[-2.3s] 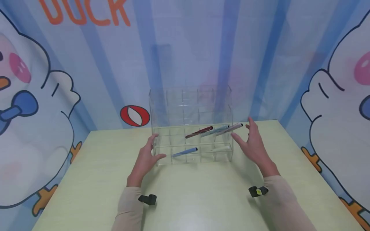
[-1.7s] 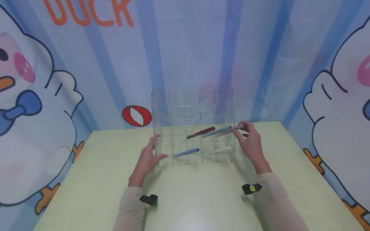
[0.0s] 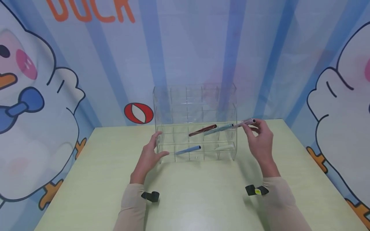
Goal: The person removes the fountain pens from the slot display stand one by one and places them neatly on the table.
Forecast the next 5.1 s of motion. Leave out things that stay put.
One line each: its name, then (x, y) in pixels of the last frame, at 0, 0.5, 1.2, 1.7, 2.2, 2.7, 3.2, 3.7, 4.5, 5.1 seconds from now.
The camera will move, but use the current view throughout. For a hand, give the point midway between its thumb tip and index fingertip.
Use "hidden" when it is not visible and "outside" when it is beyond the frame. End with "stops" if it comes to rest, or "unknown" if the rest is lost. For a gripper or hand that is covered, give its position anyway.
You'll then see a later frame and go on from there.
pale pink fountain pen: (241, 124) (249, 122) (245, 123) (240, 126) (234, 130) (231, 133) (224, 136) (219, 141) (211, 148) (203, 154)
right hand: (240, 123) (247, 121) (244, 123) (241, 124) (237, 123) (236, 122) (226, 125) (221, 127) (211, 132) (203, 138)

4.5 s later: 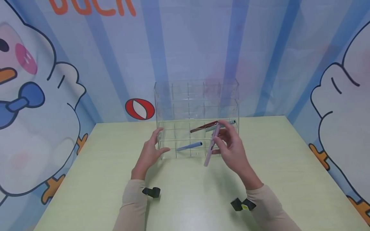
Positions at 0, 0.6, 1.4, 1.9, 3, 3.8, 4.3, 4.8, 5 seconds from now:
pale pink fountain pen: (213, 145) (205, 151) (197, 163) (196, 165) (193, 175) (193, 182) (193, 184) stops
right hand: (213, 129) (205, 135) (195, 143) (194, 146) (191, 155) (190, 163) (191, 165) stops

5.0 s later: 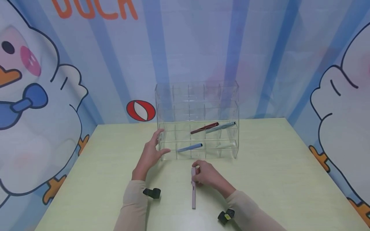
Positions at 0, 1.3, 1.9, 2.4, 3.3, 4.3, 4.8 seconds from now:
right hand: (191, 169) (191, 170) (192, 163) (193, 158) (199, 143) (217, 130) (222, 127)

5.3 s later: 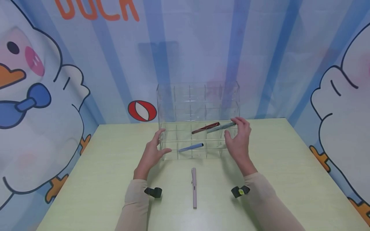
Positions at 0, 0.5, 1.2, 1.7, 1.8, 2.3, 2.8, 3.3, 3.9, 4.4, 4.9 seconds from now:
light teal fountain pen: (221, 127) (221, 127) (221, 127) (221, 127) (221, 127) (221, 127) (222, 126) (225, 123) (231, 122) (236, 121) (242, 119)
right hand: (225, 124) (225, 125) (223, 123) (223, 123) (223, 123) (223, 123) (224, 121) (227, 119) (232, 118) (238, 118) (245, 116)

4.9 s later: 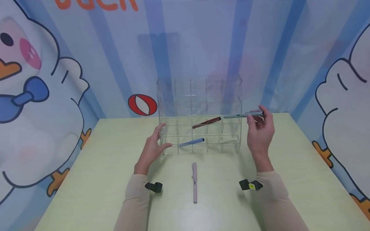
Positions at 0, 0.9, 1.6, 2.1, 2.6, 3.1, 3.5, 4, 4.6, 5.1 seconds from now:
light teal fountain pen: (244, 115) (250, 116) (255, 118) (248, 128) (241, 137) (228, 149) (225, 154) (225, 156) (217, 168) (214, 171)
right hand: (248, 111) (256, 110) (258, 108) (249, 113) (241, 119) (226, 131) (223, 135) (221, 138) (213, 148) (211, 151)

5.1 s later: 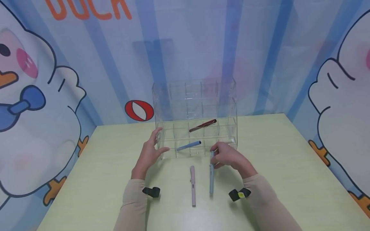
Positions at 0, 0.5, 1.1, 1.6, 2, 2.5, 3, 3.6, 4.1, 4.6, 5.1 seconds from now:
light teal fountain pen: (212, 173) (208, 179) (205, 183) (203, 185) stops
right hand: (208, 153) (204, 160) (202, 164) (199, 166) (197, 167) (197, 169) (197, 168) (198, 163) (198, 157) (200, 149) (203, 138)

